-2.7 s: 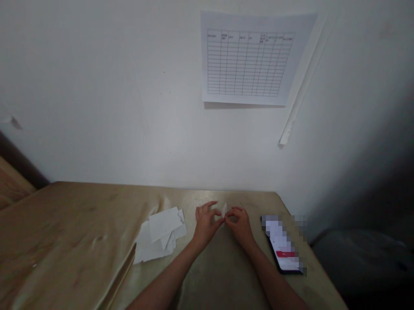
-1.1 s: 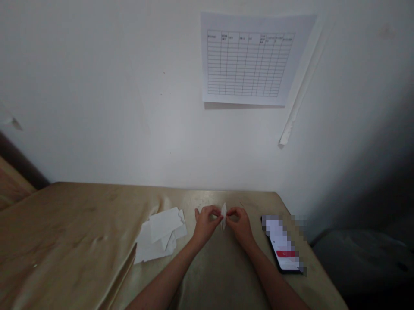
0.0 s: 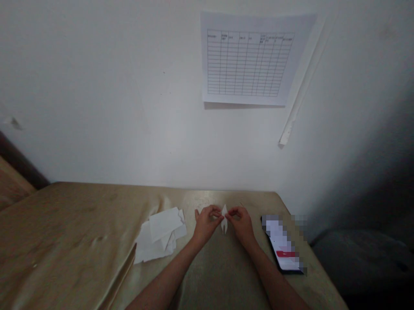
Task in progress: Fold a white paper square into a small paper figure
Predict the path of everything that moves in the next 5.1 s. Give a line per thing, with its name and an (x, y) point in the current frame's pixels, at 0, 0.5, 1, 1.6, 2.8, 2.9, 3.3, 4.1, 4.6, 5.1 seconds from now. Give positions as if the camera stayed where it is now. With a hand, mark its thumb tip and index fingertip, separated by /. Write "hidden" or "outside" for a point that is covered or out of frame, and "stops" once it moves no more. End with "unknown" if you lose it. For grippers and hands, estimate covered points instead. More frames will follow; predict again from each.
left hand: (222, 218)/(220, 212) (223, 221)/(222, 220) (223, 222)/(224, 221) (222, 224)/(225, 217) (217, 218)/(218, 216) (217, 218)/(217, 216) (217, 219)/(217, 217) (219, 227)/(223, 221) (223, 228)/(222, 225) (223, 228)/(224, 220)
right hand: (228, 215)/(229, 214) (226, 220)/(226, 218) (227, 220)/(226, 221) (227, 221)/(226, 223) (227, 220)/(227, 220) (227, 220)/(227, 220) (227, 219)/(228, 218) stops

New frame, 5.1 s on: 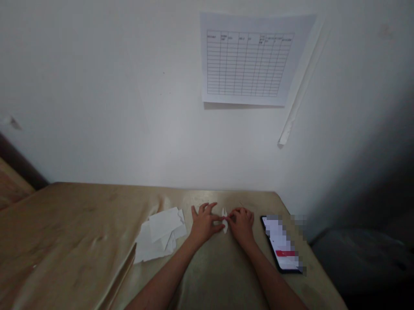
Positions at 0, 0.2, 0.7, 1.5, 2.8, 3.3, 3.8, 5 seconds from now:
left hand: (223, 228)/(224, 220) (222, 224)/(224, 220) (223, 226)/(224, 219) (222, 225)/(227, 218) (223, 225)/(226, 213) (220, 217)/(223, 210) (216, 217)/(217, 217) (218, 217)/(215, 213)

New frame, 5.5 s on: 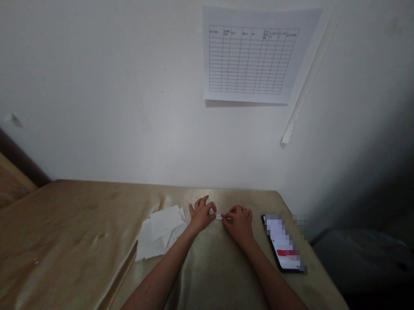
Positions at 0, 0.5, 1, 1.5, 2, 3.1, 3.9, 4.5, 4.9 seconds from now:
left hand: (214, 216)/(215, 212) (214, 217)/(215, 215) (214, 217)/(215, 218) (213, 217)/(215, 217) (216, 216)/(218, 215) (218, 216)/(219, 217) (218, 219)/(219, 220) (219, 218)/(217, 213) (220, 215)/(219, 211)

